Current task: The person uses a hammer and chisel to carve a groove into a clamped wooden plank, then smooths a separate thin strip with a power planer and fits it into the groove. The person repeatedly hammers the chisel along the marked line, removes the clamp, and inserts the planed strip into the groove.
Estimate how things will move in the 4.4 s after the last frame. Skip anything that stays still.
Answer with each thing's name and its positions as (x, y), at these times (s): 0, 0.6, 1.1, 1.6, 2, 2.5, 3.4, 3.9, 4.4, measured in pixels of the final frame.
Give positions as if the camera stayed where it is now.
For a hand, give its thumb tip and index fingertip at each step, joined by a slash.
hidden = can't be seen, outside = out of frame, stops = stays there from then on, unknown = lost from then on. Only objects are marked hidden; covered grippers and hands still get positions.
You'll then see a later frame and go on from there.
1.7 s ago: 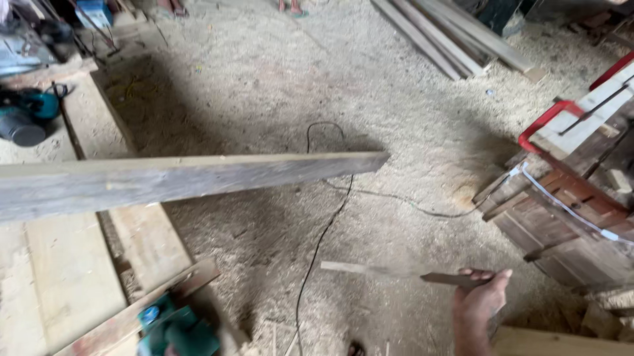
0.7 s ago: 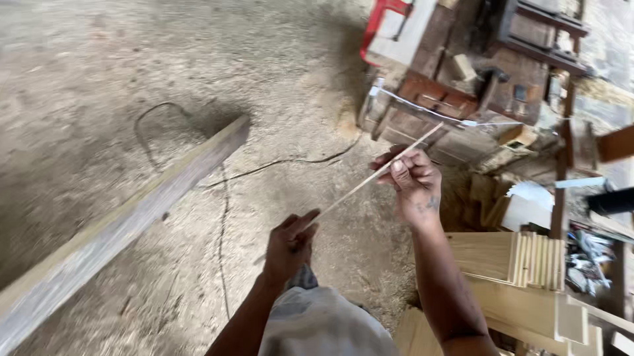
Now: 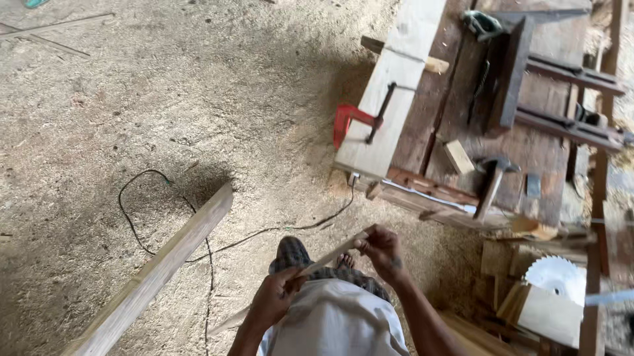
thin wooden strip: (292, 280) (300, 59) (349, 36) (354, 41) (354, 44) (355, 42) (354, 41) (360, 40) (360, 40)
left hand: (300, 276)/(302, 265) (314, 62)/(313, 64) (371, 47)/(367, 50) (373, 52)/(371, 55) (376, 57)/(375, 57) (373, 51)/(372, 54) (370, 51)/(372, 53) (373, 50)/(382, 26) (301, 86)/(295, 83)
right hand: (359, 237)/(358, 239) (412, 100)/(420, 102) (417, 71)/(436, 74) (419, 67)/(432, 61) (419, 64)/(430, 57) (420, 62)/(430, 57) (418, 60)/(429, 51) (419, 71)/(440, 68) (470, 161)/(485, 156)

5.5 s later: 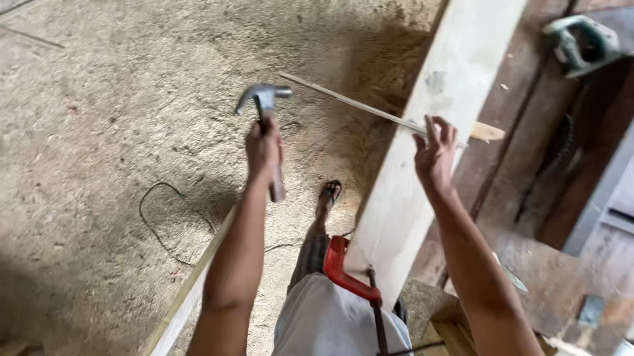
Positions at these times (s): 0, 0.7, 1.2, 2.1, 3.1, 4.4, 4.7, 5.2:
claw hammer with wooden handle: (268, 133) (251, 112) (256, 104) (424, 149) (388, 141) (385, 160) (391, 209) (387, 219)
left hand: (271, 115)/(279, 130) (256, 87)/(262, 89) (276, 89)/(273, 95) (448, 169)/(464, 142) (395, 161)/(404, 134) (374, 178)/(383, 152) (386, 211)/(386, 191) (343, 109)/(339, 116)
right hand: (417, 133)/(422, 118) (412, 127)/(412, 127) (403, 125)/(408, 122) (401, 120)/(406, 118) (436, 137)/(434, 135) stops

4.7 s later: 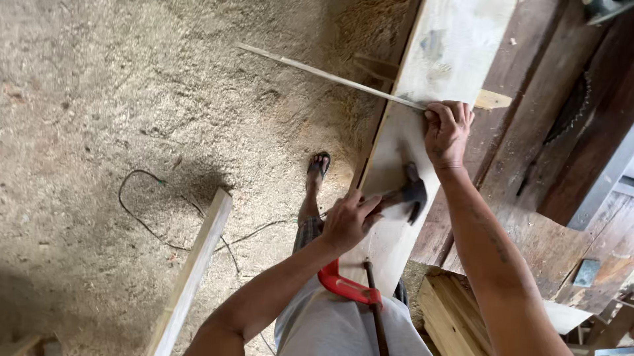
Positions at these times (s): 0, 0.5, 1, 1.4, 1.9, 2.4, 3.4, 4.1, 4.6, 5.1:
thin wooden strip: (347, 82) (346, 93) (351, 88) (343, 20) (331, 188) outside outside outside outside outside
claw hammer with wooden handle: (386, 201) (382, 214) (382, 214) (382, 214) (382, 214) (382, 214) hidden hidden hidden hidden
left hand: (381, 208)/(379, 187) (323, 88)/(320, 97) (377, 94)/(373, 99) (416, 74)/(405, 77) (320, 212)/(307, 220) outside outside outside outside outside
right hand: (430, 113)/(430, 109) (434, 114)/(431, 112) (439, 116)/(434, 112) (458, 117)/(468, 109) (585, 196)/(576, 190) (515, 331)/(523, 314) outside outside outside outside

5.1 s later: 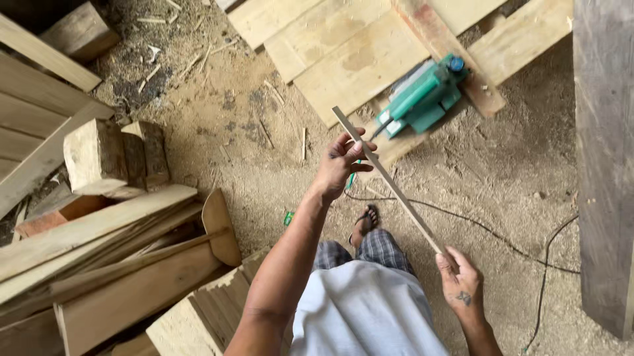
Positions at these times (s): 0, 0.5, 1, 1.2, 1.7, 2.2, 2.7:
thin wooden strip: (394, 189) (430, 166) (395, 167) (376, 159) (368, 160) (352, 174) (362, 161)
green power planer: (424, 97) (424, 97) (391, 92) (364, 119) (353, 172) (418, 137) (337, 176)
left hand: (361, 143)/(365, 132) (420, 93)/(409, 78) (407, 94)/(399, 96) (373, 128)/(369, 128) (349, 180)/(344, 180) (425, 138)/(411, 145) (333, 181)/(332, 176)
right hand: (439, 257)/(447, 248) (423, 242)/(408, 246) (349, 210)/(333, 209) (331, 195)/(322, 193) (308, 204)/(302, 206) (312, 202)/(306, 200) (311, 207)/(308, 204)

